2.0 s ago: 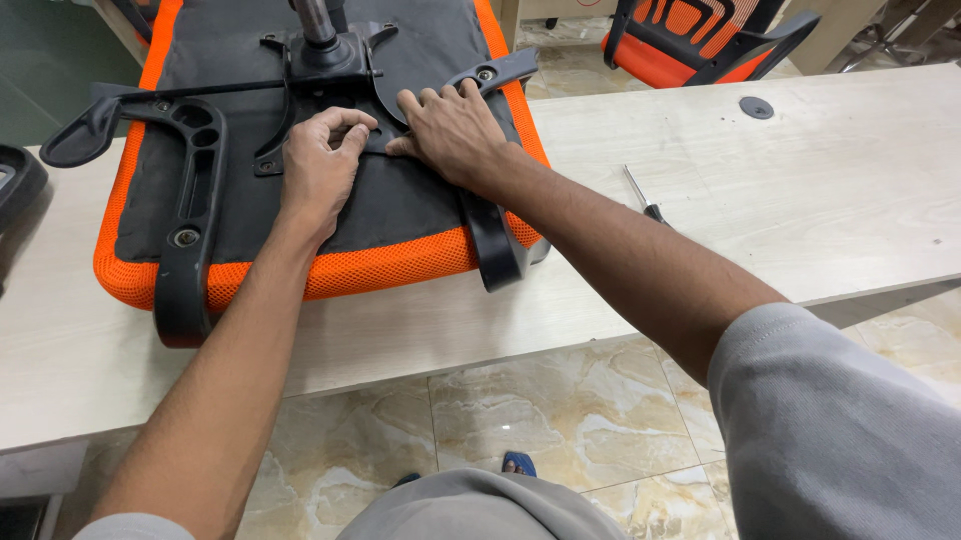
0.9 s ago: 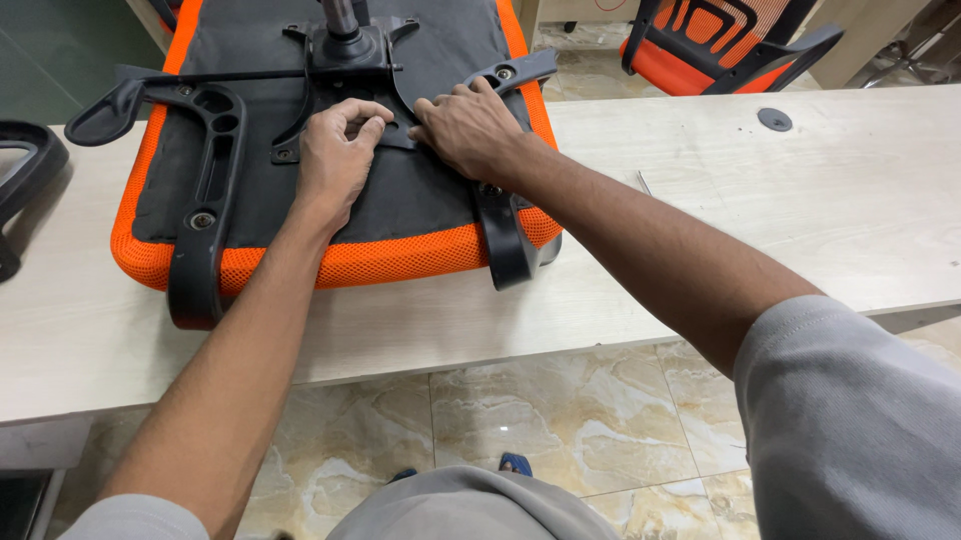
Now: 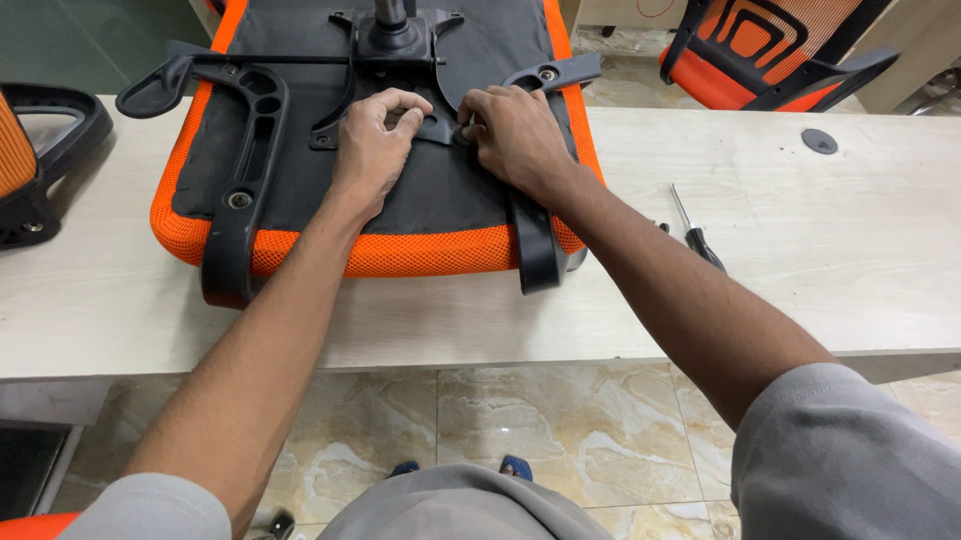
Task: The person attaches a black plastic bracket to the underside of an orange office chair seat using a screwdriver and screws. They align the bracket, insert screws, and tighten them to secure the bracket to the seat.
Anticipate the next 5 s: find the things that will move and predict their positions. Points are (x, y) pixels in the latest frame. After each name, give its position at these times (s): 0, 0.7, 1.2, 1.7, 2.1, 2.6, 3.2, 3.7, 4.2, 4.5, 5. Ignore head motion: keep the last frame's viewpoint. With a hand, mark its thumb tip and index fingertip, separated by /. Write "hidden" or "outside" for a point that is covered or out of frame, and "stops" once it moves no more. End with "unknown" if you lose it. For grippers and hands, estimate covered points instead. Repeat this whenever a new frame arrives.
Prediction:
right hand: (469, 131)/(471, 124) (438, 126)/(486, 143) (468, 134)/(466, 118) (458, 130)/(471, 121) (440, 130)/(490, 150) (464, 137)/(474, 124) (449, 129)/(476, 135) (460, 129)/(469, 112) (441, 129)/(472, 111) (466, 134)/(475, 125) (461, 129)/(464, 116)

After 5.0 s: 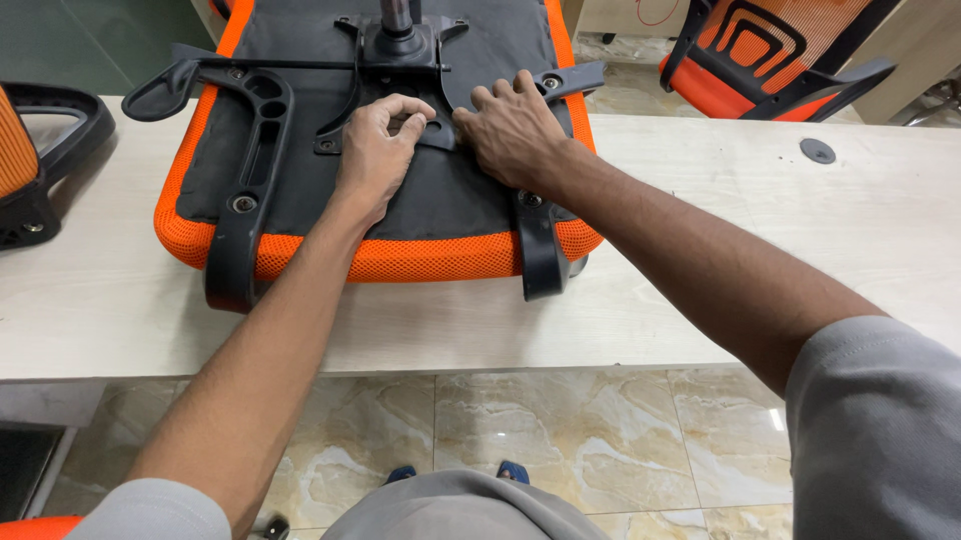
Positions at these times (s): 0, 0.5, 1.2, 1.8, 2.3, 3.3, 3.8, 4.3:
right hand: (467, 134)/(470, 121) (470, 135)/(482, 127) (463, 136)/(484, 132) (456, 131)/(491, 136) (467, 138)/(483, 133) (468, 139)/(472, 125) (458, 131)/(485, 135) (457, 139)/(469, 121)

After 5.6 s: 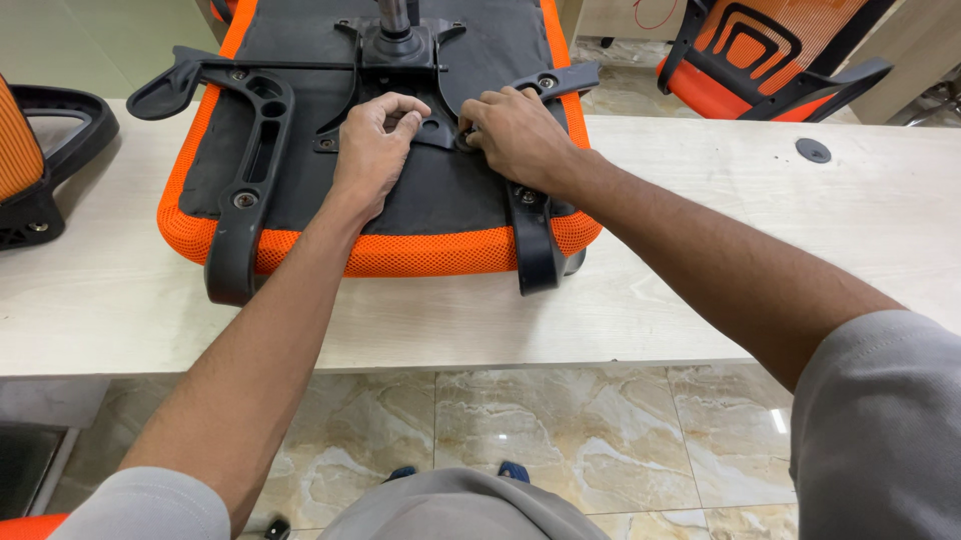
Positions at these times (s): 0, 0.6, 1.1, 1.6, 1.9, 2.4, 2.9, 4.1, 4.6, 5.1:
right hand: (468, 142)/(473, 133) (463, 139)/(475, 128) (448, 135)/(485, 141) (472, 138)/(470, 122) (452, 135)/(492, 144) (469, 142)/(473, 131) (474, 138)/(468, 127) (471, 141)/(476, 130) (461, 144)/(473, 136) (456, 139)/(474, 131)

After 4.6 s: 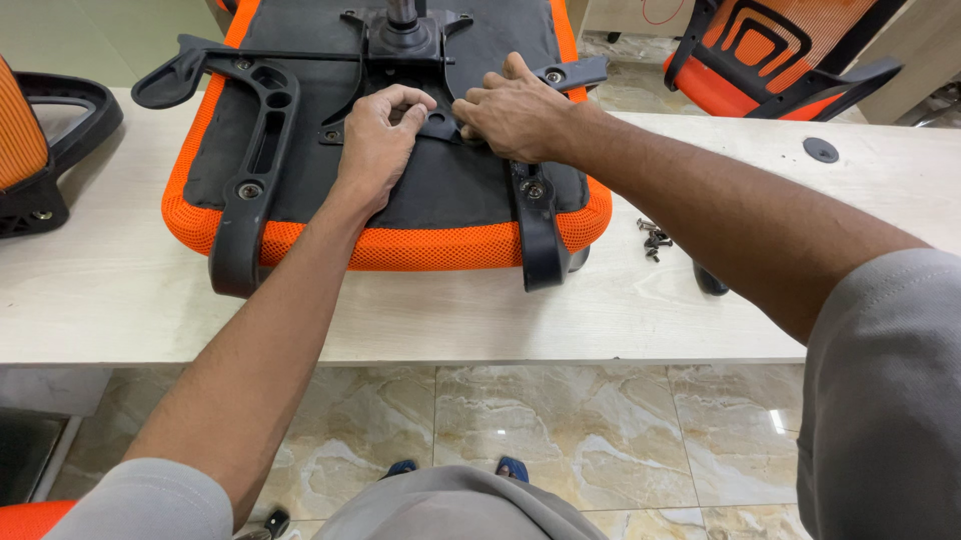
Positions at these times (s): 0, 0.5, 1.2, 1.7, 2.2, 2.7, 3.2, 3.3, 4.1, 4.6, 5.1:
right hand: (466, 135)/(478, 128) (461, 131)/(480, 122) (479, 147)/(467, 126) (474, 143)/(469, 127) (485, 133)/(471, 120) (487, 132)/(479, 128) (484, 132)/(470, 121) (467, 134)/(478, 124) (482, 135)/(478, 128) (471, 137)/(475, 123) (466, 131)/(485, 128)

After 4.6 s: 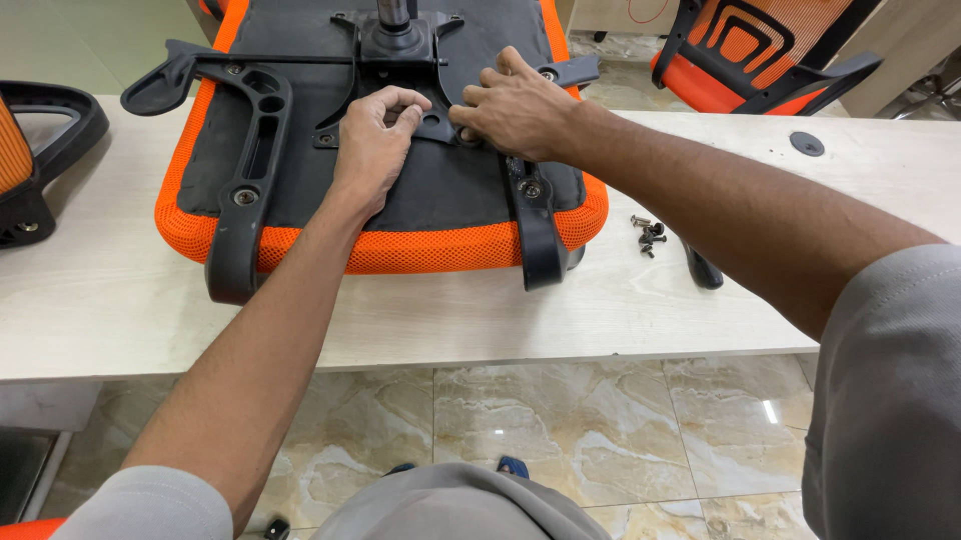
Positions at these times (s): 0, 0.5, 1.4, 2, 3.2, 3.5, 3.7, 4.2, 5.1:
right hand: (467, 138)/(470, 124) (461, 132)/(480, 128) (482, 132)/(466, 125) (463, 133)/(473, 121) (481, 135)/(466, 122) (470, 136)/(480, 132) (462, 133)/(486, 131) (453, 135)/(478, 123) (448, 131)/(479, 130)

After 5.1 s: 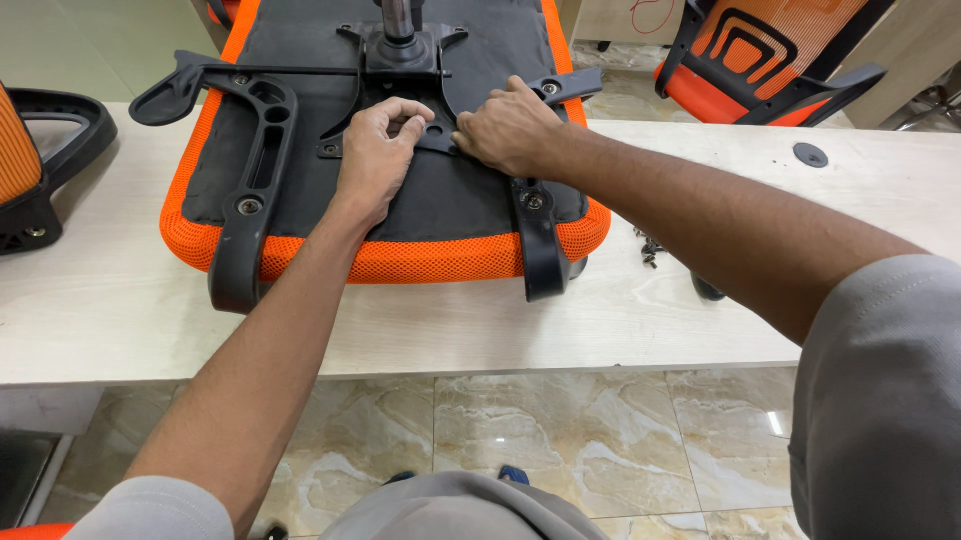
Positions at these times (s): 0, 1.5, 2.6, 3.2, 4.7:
black-handled screwdriver: (695, 267) (695, 267) (695, 267) (688, 246) (501, 11)
small dark metal screw: hidden hidden hidden (457, 141) (478, 134)
left hand: (425, 120)/(432, 118) (426, 119)/(435, 117) (506, 136)/(512, 130) (658, 292)/(655, 289) (483, 98)/(489, 97)
right hand: (455, 140)/(485, 139) (469, 146)/(486, 141) (594, 187)/(593, 173) (679, 290)/(693, 264) outside

